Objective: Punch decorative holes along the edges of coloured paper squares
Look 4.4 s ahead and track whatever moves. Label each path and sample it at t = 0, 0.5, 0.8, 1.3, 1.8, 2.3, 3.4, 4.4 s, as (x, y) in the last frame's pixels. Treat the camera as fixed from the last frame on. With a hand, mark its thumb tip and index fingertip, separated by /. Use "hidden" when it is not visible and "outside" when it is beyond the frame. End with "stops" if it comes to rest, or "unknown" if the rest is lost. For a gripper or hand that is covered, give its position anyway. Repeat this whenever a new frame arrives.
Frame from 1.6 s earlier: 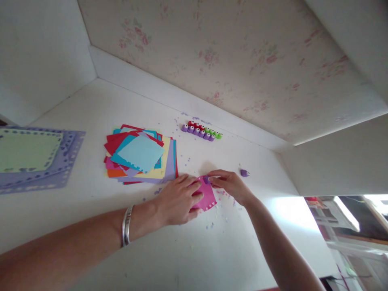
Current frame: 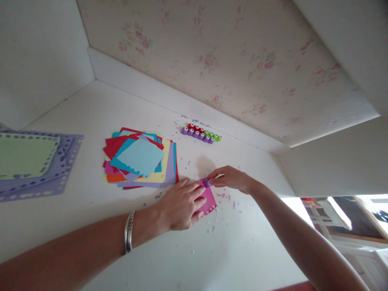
pink paper square: (206, 200) (206, 200) (206, 199) (206, 200) (207, 200) (208, 202) (208, 201) (206, 211)
purple craft punch: (206, 183) (206, 183) (206, 183) (206, 184) (206, 183) (210, 183) (246, 176) hidden
left hand: (205, 215)/(206, 200) (205, 214)/(207, 201) (205, 214)/(206, 201) (205, 214)/(206, 201) (207, 215)/(208, 201) (205, 215)/(208, 202) (205, 213)/(210, 203) (202, 198)/(202, 191)
right hand: (209, 182)/(207, 181) (209, 183)/(207, 182) (209, 182)/(207, 182) (208, 183)/(208, 183) (209, 183)/(210, 185) (214, 183)/(211, 180) (245, 177)/(237, 169) (216, 145)/(212, 141)

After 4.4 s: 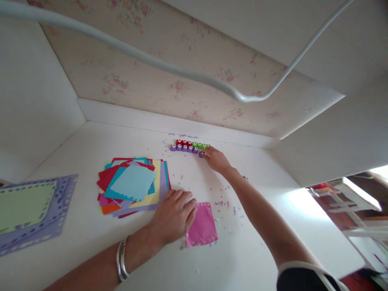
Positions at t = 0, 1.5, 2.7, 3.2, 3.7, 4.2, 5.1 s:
pink paper square: (201, 224) (196, 213) (198, 217) (199, 212) stops
purple craft punch: (202, 154) (209, 193) (202, 198) (198, 199) (197, 199) (198, 200) (211, 194)
left hand: (195, 211)/(196, 204) (195, 196)/(197, 196) (196, 204)/(197, 194) (206, 243)/(205, 221) (206, 246)/(205, 222) stops
right hand: (204, 155)/(200, 152) (211, 199)/(210, 192) (208, 197)/(204, 192) (202, 198)/(199, 197) (201, 199)/(198, 197) (199, 198)/(199, 197) (212, 194)/(211, 190)

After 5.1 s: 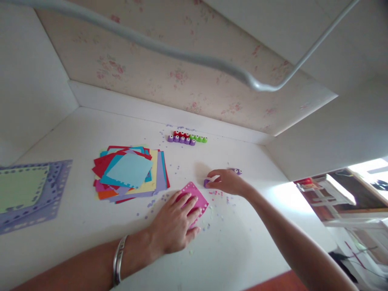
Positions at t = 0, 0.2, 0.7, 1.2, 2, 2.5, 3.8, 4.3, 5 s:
purple craft punch: (207, 184) (209, 184) (238, 173) stops
purple craft punch: (192, 141) (192, 141) (192, 141) (192, 141) (203, 163) (206, 183) (198, 187) (196, 188) (195, 188)
left hand: (200, 229)/(202, 210) (200, 229)/(203, 210) (200, 228)/(202, 210) (197, 221)/(197, 216) (191, 196)/(191, 183) (190, 187)/(188, 192) (191, 188)/(190, 181) (198, 220)/(197, 205) (197, 222)/(197, 205)
right hand: (208, 183)/(207, 180) (211, 183)/(206, 185) (232, 171)/(228, 172) (215, 161)/(212, 159) (204, 165)/(205, 161) (209, 187)/(209, 181) (203, 187)/(200, 183) (199, 186)/(195, 186) (197, 187)/(196, 187)

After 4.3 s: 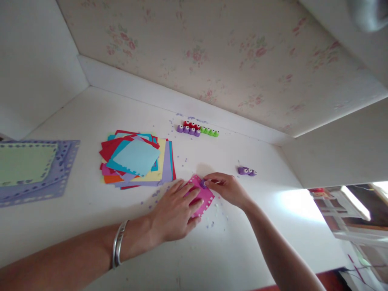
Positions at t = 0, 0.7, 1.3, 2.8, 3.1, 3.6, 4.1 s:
purple craft punch: (203, 184) (201, 184) (203, 183) hidden (258, 173) (260, 178) (265, 177)
right hand: (206, 183)/(203, 182) (204, 183)/(203, 183) (204, 184)/(206, 184) (245, 174)/(237, 166) (242, 173)/(240, 167) (244, 175)/(241, 172) (264, 160)/(257, 161)

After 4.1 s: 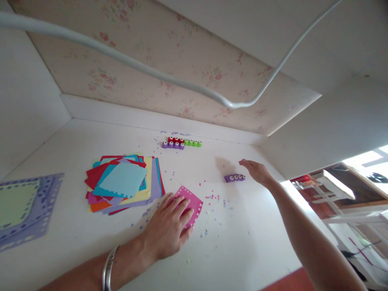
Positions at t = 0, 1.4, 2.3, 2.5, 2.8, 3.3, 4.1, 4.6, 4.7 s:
pink paper square: (190, 205) (184, 207) (182, 205) (182, 206) (182, 205) (181, 206) (183, 203) stops
purple craft punch: (181, 146) (200, 186) (195, 190) (195, 189) (195, 190) (194, 192) (187, 194) stops
left hand: (194, 227)/(195, 211) (179, 201)/(180, 187) (181, 192)/(184, 187) (181, 192)/(184, 188) (181, 191)/(183, 187) (180, 191)/(183, 186) (193, 235)/(194, 215) stops
right hand: (242, 161)/(239, 164) (203, 188)/(201, 182) (199, 194)/(195, 186) (198, 194)/(195, 186) (197, 195)/(195, 187) (197, 196)/(194, 189) (191, 194)/(187, 193) stops

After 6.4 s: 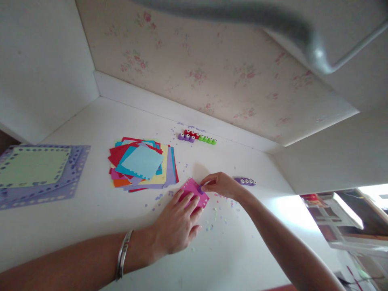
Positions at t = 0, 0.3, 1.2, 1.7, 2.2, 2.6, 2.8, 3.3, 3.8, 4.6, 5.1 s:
purple craft punch: (201, 189) (204, 185) hidden hidden (259, 183) stops
purple craft punch: (192, 139) (192, 139) (192, 139) (192, 139) (192, 139) (192, 139) (196, 145) (211, 177) (207, 180) stops
left hand: (203, 228)/(204, 209) (201, 228)/(205, 209) (201, 227)/(205, 209) (201, 227)/(205, 209) (202, 219)/(206, 207) (194, 201)/(196, 188) (193, 197)/(195, 181) (188, 186)/(192, 174) (193, 178)/(191, 178) stops
right hand: (203, 189)/(201, 188) (207, 184)/(204, 183) (238, 178)/(232, 173) (240, 181)/(235, 178) (217, 158)/(212, 155) (195, 141)/(192, 137) (198, 146)/(197, 143) (217, 178)/(216, 175) (212, 182)/(211, 178) (210, 184)/(210, 178) (208, 185)/(208, 179)

